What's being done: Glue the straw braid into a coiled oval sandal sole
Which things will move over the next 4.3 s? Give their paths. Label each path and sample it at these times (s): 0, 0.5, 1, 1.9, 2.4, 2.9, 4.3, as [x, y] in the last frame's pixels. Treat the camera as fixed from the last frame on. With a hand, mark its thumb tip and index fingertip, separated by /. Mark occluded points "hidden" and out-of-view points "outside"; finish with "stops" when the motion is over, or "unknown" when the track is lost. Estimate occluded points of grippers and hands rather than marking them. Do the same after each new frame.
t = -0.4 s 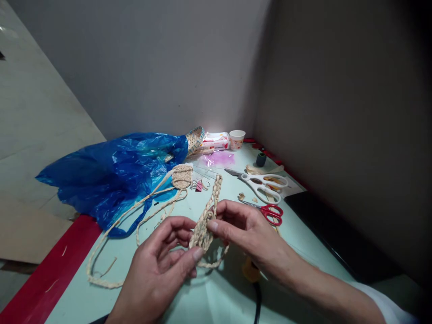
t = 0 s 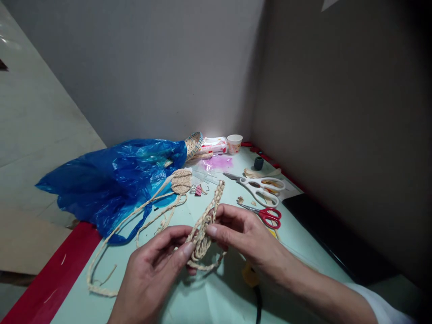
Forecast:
coiled straw braid sole: [203, 230] [204, 224] [176, 214] [194, 232] [195, 249] [187, 245] [181, 242]
right hand: [202, 229]/[206, 233] [205, 227]/[207, 225] [234, 202]/[231, 197] [199, 226]/[197, 227] [194, 233]/[183, 230] [182, 244]/[176, 232] [201, 234]/[198, 237]

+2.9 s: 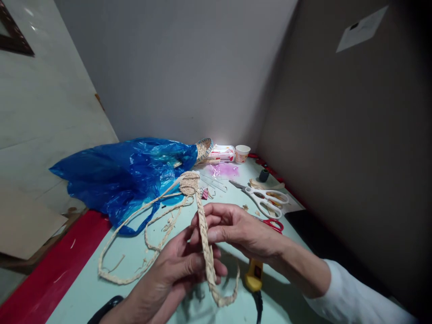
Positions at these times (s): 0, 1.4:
left hand: [213, 248]/[213, 228] [196, 230]/[195, 228]
right hand: [203, 239]/[197, 228] [219, 233]/[215, 235]

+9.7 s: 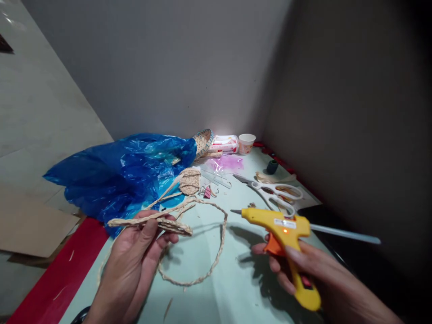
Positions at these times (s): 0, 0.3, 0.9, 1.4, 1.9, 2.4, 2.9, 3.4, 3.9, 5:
coiled straw braid sole: [157, 223] [164, 232] [177, 242] [190, 246] [186, 249] [181, 245] [179, 246] [183, 245] [201, 240] [213, 249]
yellow hot glue gun: [286, 236] [287, 247] [289, 311] stops
left hand: [166, 214]/[163, 217] [173, 220]/[170, 221] [180, 230]/[182, 236] [192, 240]/[187, 231] [188, 245]/[188, 235] [184, 242]/[185, 235] [184, 237]/[184, 234] [176, 230]/[185, 229] [164, 223]/[179, 217] [195, 258]/[205, 248]
right hand: [286, 239]/[265, 246] [282, 255]/[275, 272] [254, 244]/[233, 222] [234, 240]/[208, 222] [235, 252]/[201, 232] [227, 267]/[201, 242] [223, 269]/[197, 240] [221, 263]/[198, 238] [227, 246]/[210, 230] [227, 252]/[211, 235]

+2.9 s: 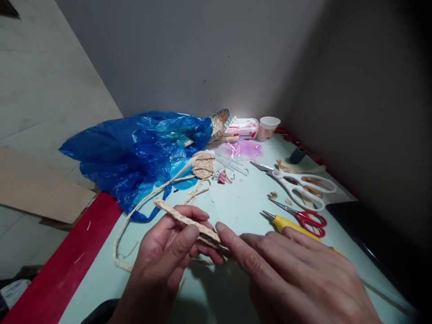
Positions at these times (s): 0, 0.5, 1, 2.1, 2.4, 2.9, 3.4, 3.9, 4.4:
coiled straw braid sole: [201, 231] [204, 230] [224, 226] [239, 238] [235, 249] [234, 239] [230, 241] [231, 236] [237, 237]
left hand: [209, 222]/[206, 219] [194, 213]/[205, 213] [181, 204]/[198, 200] [216, 245]/[230, 236] [236, 257]/[236, 267] [230, 250]/[225, 273] [229, 249]/[227, 274] [235, 249]/[235, 244] [216, 228]/[222, 218]
right hand: [251, 261]/[222, 227] [249, 255]/[223, 225] [255, 236]/[235, 217] [257, 243]/[237, 223] [255, 251]/[232, 228] [254, 222]/[237, 217] [247, 231]/[232, 218] [247, 218]/[235, 225] [256, 208]/[248, 213]

